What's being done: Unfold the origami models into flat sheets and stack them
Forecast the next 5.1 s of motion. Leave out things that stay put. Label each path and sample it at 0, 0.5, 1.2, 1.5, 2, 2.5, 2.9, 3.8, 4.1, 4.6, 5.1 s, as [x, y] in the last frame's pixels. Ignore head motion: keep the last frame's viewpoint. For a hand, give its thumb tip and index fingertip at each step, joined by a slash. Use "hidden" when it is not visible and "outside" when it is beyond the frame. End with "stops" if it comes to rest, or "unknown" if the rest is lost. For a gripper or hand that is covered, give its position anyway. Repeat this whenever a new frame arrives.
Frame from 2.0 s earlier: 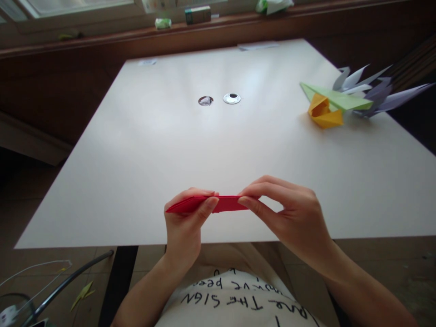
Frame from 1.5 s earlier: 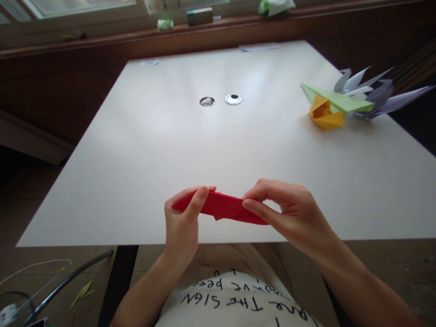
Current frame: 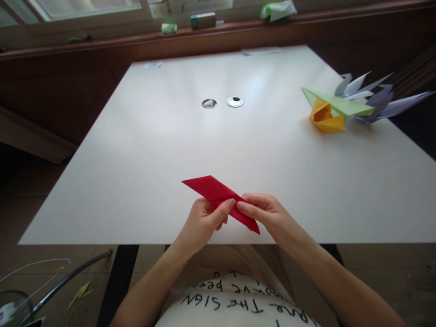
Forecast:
red origami boat: [221, 197] [223, 204] [227, 210] [234, 209] [235, 209] [229, 211] [233, 218] [231, 210] [228, 200] [231, 199] [227, 200]
left hand: [232, 198]/[227, 219] [210, 182]/[220, 176] [232, 196]/[225, 185] [228, 194]/[230, 178] [223, 198]/[232, 179] [224, 191]/[232, 181] [229, 196]/[239, 189] [229, 195]/[230, 197] [223, 192]/[226, 186] [217, 199]/[225, 186] [221, 193]/[224, 186]
right hand: [237, 202]/[241, 219] [237, 208]/[248, 229] [231, 211]/[229, 200] [241, 202]/[239, 198] [249, 197]/[246, 190] [243, 206]/[238, 196] [244, 200]/[239, 191] [238, 205]/[246, 191] [244, 200]/[237, 203] [234, 213]/[227, 198] [236, 210]/[238, 218]

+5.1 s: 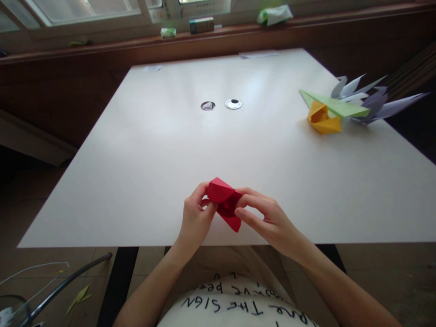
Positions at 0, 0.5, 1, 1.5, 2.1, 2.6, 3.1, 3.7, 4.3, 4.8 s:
red origami boat: [225, 202] [238, 218] [240, 224] [241, 227] [243, 210] [244, 215] [236, 208] [228, 194] stops
left hand: [219, 194]/[222, 187] [230, 208]/[236, 202] [226, 219]/[237, 221] [227, 222]/[242, 224] [234, 205]/[239, 195] [238, 216]/[234, 188] [229, 201]/[225, 183] [200, 192]/[216, 184] [200, 192]/[222, 189] [206, 198]/[217, 186]
right hand: [234, 211]/[236, 219] [244, 202]/[239, 202] [259, 219]/[249, 219] [261, 223]/[246, 221] [246, 204]/[241, 193] [246, 199]/[244, 192] [263, 199]/[257, 198] [251, 209]/[250, 187] [256, 207]/[253, 189] [255, 208]/[245, 189]

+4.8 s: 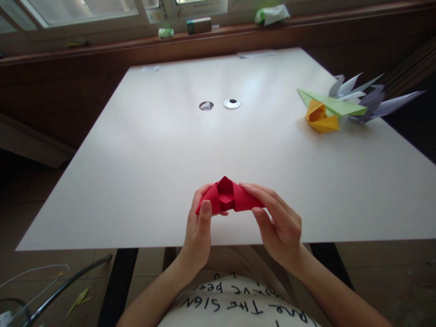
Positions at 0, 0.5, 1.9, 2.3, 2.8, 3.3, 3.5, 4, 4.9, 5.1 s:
red origami boat: [226, 195] [229, 195] [228, 202] [227, 203] [223, 214] [224, 229] [231, 238] [238, 241] stops
left hand: [205, 198]/[217, 186] [208, 200]/[220, 185] [219, 195]/[229, 191] [216, 194]/[227, 191] [217, 198]/[220, 177] [216, 205]/[227, 187] [222, 210]/[233, 190] [224, 217]/[240, 196] [223, 214]/[235, 191] [223, 215]/[237, 193]
right hand: [254, 207]/[244, 188] [257, 206]/[247, 188] [244, 191]/[243, 199] [245, 193]/[244, 201] [240, 208]/[244, 219] [237, 210]/[243, 225] [238, 211]/[235, 216] [243, 205]/[232, 197] [243, 212]/[239, 209] [241, 210]/[238, 203]

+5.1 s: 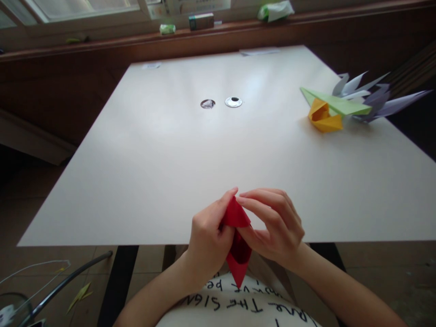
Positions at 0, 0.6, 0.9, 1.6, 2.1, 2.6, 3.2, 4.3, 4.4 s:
red origami boat: [238, 243] [239, 238] [239, 237] [227, 223] [232, 224] [232, 228] [239, 199] [235, 194] [235, 192]
left hand: [223, 214]/[238, 192] [225, 216]/[241, 208] [226, 215]/[242, 203] [217, 205]/[231, 195] [223, 206]/[236, 211] [231, 203]/[242, 205] [234, 210]/[234, 182] [242, 223]/[241, 186] [236, 214]/[228, 177]
right hand: [242, 209]/[239, 202] [241, 201]/[232, 196] [244, 204]/[232, 196] [234, 206]/[229, 189] [235, 185]/[234, 192] [236, 184]/[237, 193] [258, 166]/[258, 170] [257, 178]/[257, 180] [261, 174]/[261, 177]

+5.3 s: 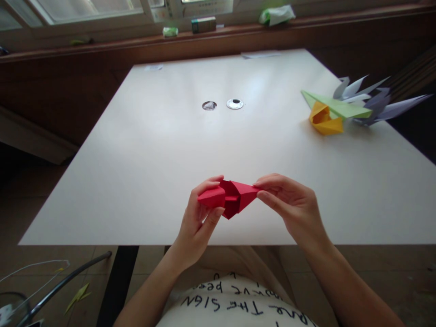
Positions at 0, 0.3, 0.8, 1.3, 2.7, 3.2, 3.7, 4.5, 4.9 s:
red origami boat: [229, 198] [230, 198] [232, 200] [229, 200] [230, 201] [226, 208] [240, 184] [310, 117] [312, 116]
left hand: [220, 206]/[220, 185] [219, 210]/[221, 186] [224, 213]/[227, 189] [227, 211]/[222, 191] [180, 215]/[217, 179] [218, 194]/[229, 199] [231, 173]/[232, 158] [204, 148]/[201, 136] [218, 148]/[210, 122]
right hand: [256, 193]/[256, 187] [261, 192]/[260, 186] [260, 195]/[258, 191] [256, 204]/[255, 195] [269, 200]/[268, 195] [259, 209]/[250, 210] [274, 175]/[273, 173] [300, 135]/[299, 134] [232, 146]/[240, 118]

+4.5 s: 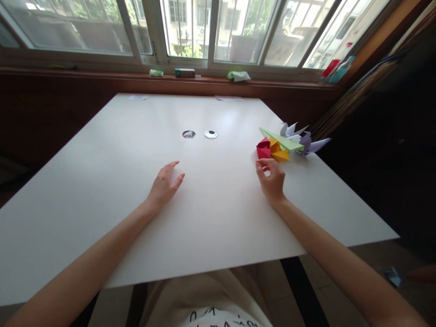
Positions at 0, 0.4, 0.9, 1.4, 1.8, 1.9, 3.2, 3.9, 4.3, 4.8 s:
left hand: [183, 174]/[180, 162] [195, 173]/[189, 151] unknown
right hand: [257, 164]/[257, 163] [207, 172]/[213, 149] [205, 176]/[207, 158] stops

